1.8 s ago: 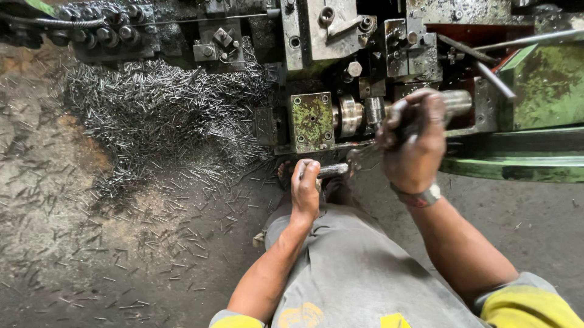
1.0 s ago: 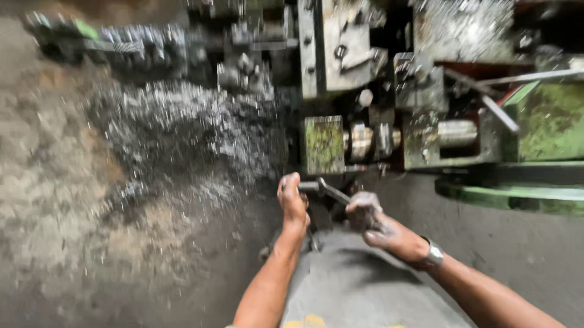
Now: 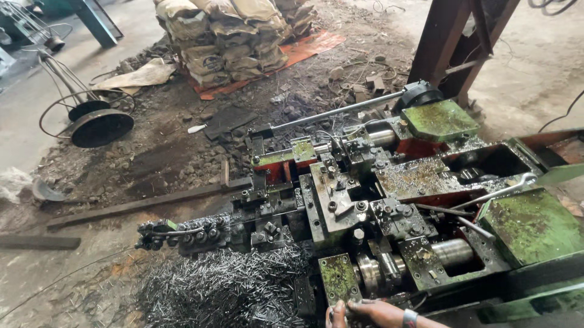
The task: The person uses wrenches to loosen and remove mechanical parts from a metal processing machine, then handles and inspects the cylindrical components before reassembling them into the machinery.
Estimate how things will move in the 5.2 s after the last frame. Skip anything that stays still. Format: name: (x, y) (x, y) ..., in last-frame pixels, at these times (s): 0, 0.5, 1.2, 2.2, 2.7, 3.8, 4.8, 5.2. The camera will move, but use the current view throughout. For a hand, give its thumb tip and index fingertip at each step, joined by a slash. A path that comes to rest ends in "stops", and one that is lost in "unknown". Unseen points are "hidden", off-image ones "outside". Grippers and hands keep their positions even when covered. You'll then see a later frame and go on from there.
threaded steel bolt with hex nut: (339, 299) (350, 306) (350, 305) (326, 293) (344, 289) (344, 285) (354, 295) (356, 298)
slim open-ended wrench: hidden hidden outside (346, 314) (350, 253) (355, 271) (372, 276) (374, 280)
large steel wrench: (334, 312) (346, 319) (345, 316) (325, 321) (340, 324) (338, 322) (347, 312) (347, 314)
left hand: (331, 289)/(341, 291) (333, 299)/(341, 300) (340, 296)/(344, 306) (310, 286)/(316, 297) (328, 288)/(334, 293) (330, 278)/(333, 285) (325, 286)/(344, 288) (326, 286)/(346, 289)
right hand: (352, 311)/(340, 304) (355, 294)/(359, 304) (355, 299)/(356, 305) (340, 320)/(335, 321) (336, 225)/(330, 212) (355, 287)/(346, 271) (367, 297)/(361, 287) (368, 300)/(362, 290)

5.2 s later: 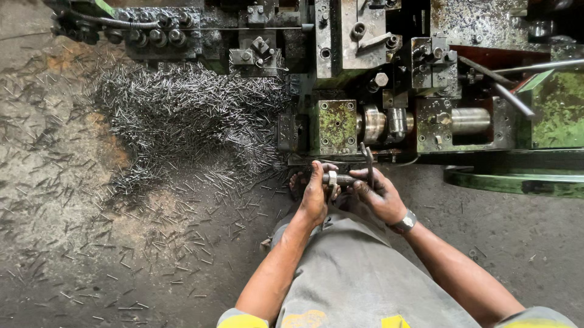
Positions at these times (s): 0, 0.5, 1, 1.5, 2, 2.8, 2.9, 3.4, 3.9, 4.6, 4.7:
threaded steel bolt with hex nut: (344, 180) (343, 181) (348, 184) (346, 187) (348, 189) (342, 182) (346, 185) (341, 189) (321, 162) (322, 159) (343, 167)
slim open-ended wrench: (370, 168) (365, 175) (375, 166) (370, 168) (368, 172) (389, 210) (393, 210) (370, 196) (341, 186) (401, 154) (396, 201)
large steel wrench: (330, 193) (329, 195) (335, 199) (332, 198) (325, 194) (315, 187) (322, 188) (318, 195) (323, 208) (320, 213) (323, 217)
left hand: (314, 164)/(334, 169) (322, 166)/(336, 170) (321, 168)/(339, 174) (321, 170)/(337, 174) (336, 176)/(340, 179) (328, 176)/(328, 181) (333, 178)/(333, 183) (329, 186)/(327, 189) (305, 154)/(309, 158) (304, 154)/(311, 162) (321, 158)/(326, 165)
right hand: (357, 186)/(352, 174) (354, 191)/(351, 179) (366, 180)/(355, 178) (362, 184)/(352, 184) (360, 188)/(352, 184) (393, 208)/(375, 210) (394, 206)/(380, 210) (376, 205)/(371, 205) (337, 197)/(338, 180) (381, 150)/(375, 142) (384, 152)/(371, 145)

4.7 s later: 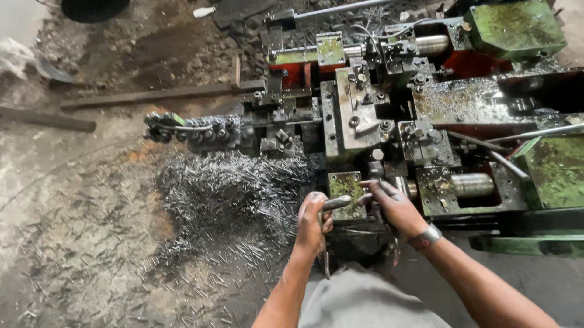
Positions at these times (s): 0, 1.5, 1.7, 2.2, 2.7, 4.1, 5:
threaded steel bolt with hex nut: (337, 202) (347, 231) (346, 234) (342, 228) (334, 215) (337, 174) (377, 214)
slim open-ended wrench: (391, 232) (364, 218) (362, 222) (367, 232) (389, 248) (365, 180) (386, 169)
large steel wrench: (325, 246) (336, 261) (335, 264) hidden hidden (323, 206) (363, 257)
left hand: (318, 196)/(323, 201) (338, 218)/(340, 222) (337, 224)/(339, 228) (327, 219)/(329, 223) (318, 209)/(320, 215) (321, 172)/(322, 177) (359, 201)/(361, 209)
right hand: (373, 190)/(363, 186) (356, 226)/(355, 229) (355, 231)/(352, 231) (360, 228)/(354, 229) (417, 254)/(396, 236) (404, 220)/(417, 216) (383, 109)/(368, 118)

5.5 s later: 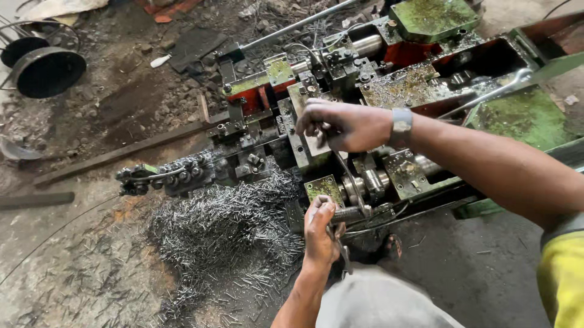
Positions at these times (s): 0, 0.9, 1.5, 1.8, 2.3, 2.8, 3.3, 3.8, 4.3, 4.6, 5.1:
threaded steel bolt with hex nut: (349, 214) (335, 180) (316, 172) (324, 172) (310, 175) (354, 200) (342, 203) (366, 221) (366, 229) (354, 212) (354, 207)
slim open-ended wrench: (347, 171) (349, 185) (351, 193) (358, 190) (344, 201) (343, 187) (342, 175) (355, 201) (371, 195) (377, 180) (377, 184)
large steel wrench: (340, 247) (338, 232) (336, 209) (336, 212) (326, 212) (351, 232) (338, 234) (338, 215) (340, 216) (326, 209) (327, 206)
left hand: (328, 205)/(331, 206) (319, 177)/(319, 181) (299, 172)/(305, 177) (305, 173)/(306, 177) (293, 175)/(297, 184) (330, 191)/(334, 192) (320, 197)/(325, 198) (350, 215)/(344, 219) (352, 220)/(346, 218) (335, 208)/(330, 212) (337, 201)/(332, 207)
right hand: (324, 140)/(297, 133) (346, 210)/(340, 200) (377, 235)/(364, 231) (369, 223)/(370, 201) (352, 236)/(355, 203) (352, 191)/(343, 176) (329, 172)/(316, 159) (317, 170)/(321, 168) (352, 141)/(351, 149) (388, 124)/(382, 129) (387, 143)/(386, 147)

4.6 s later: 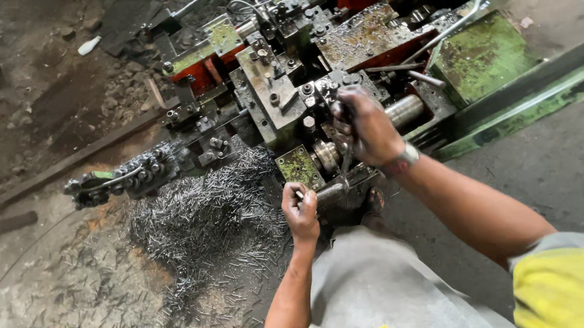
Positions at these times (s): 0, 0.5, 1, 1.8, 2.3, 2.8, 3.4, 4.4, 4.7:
threaded steel bolt with hex nut: (329, 192) (329, 187) (320, 179) (294, 179) (292, 183) (316, 179) (326, 185) (298, 150) (311, 159)
slim open-ended wrench: (347, 157) (344, 165) (335, 181) (335, 190) (324, 190) (339, 187) (322, 140) (330, 167) (341, 174)
large steel wrench: (300, 195) (301, 191) (317, 213) (273, 193) (269, 194) (321, 209) (325, 217) (312, 185) (322, 197)
left hand: (310, 192)/(306, 197) (310, 185)/(307, 192) (301, 177)/(302, 182) (282, 184)/(277, 190) (279, 185)/(274, 191) (295, 182)/(294, 178) (306, 183)/(305, 187) (282, 153)/(282, 156) (292, 161)/(292, 165)
right hand: (347, 93)/(342, 100) (346, 119)/(347, 123) (376, 221)/(373, 207) (348, 211)/(342, 179) (344, 206)/(334, 201) (333, 194)/(322, 171) (301, 113)/(281, 99) (345, 201)/(339, 174) (348, 200)/(336, 177)

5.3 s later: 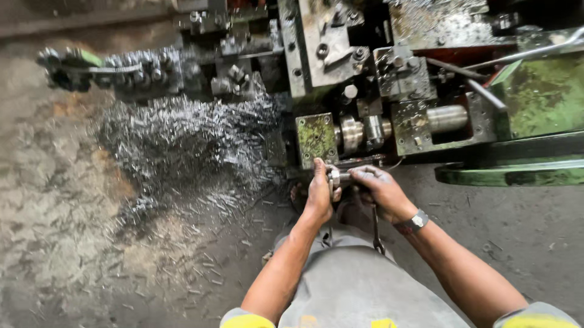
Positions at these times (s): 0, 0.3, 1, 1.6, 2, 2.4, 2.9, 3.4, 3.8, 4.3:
threaded steel bolt with hex nut: (347, 177) (351, 176) (353, 178) (353, 179) (364, 172) (357, 177) (354, 179) (360, 181) (356, 184) (353, 187)
slim open-ended wrench: (375, 221) (376, 217) (374, 217) (370, 216) (376, 214) (373, 218) (371, 209) (369, 209) (375, 211) hidden
left hand: (317, 160)/(335, 173) (326, 172)/(343, 168) (325, 172)/(351, 165) (328, 171)/(351, 165) (330, 173)/(352, 168) (328, 173)/(349, 168) (326, 171)/(347, 167) (328, 171)/(348, 168) (330, 170)/(348, 170) (336, 174)/(337, 181)
right hand: (356, 174)/(350, 176) (361, 174)/(357, 174) (366, 175)/(359, 176) (366, 176)/(360, 177) (378, 167)/(370, 172) (368, 172)/(363, 176) (362, 180)/(357, 176) (366, 185)/(361, 176) (360, 189)/(358, 178) (351, 192)/(349, 180)

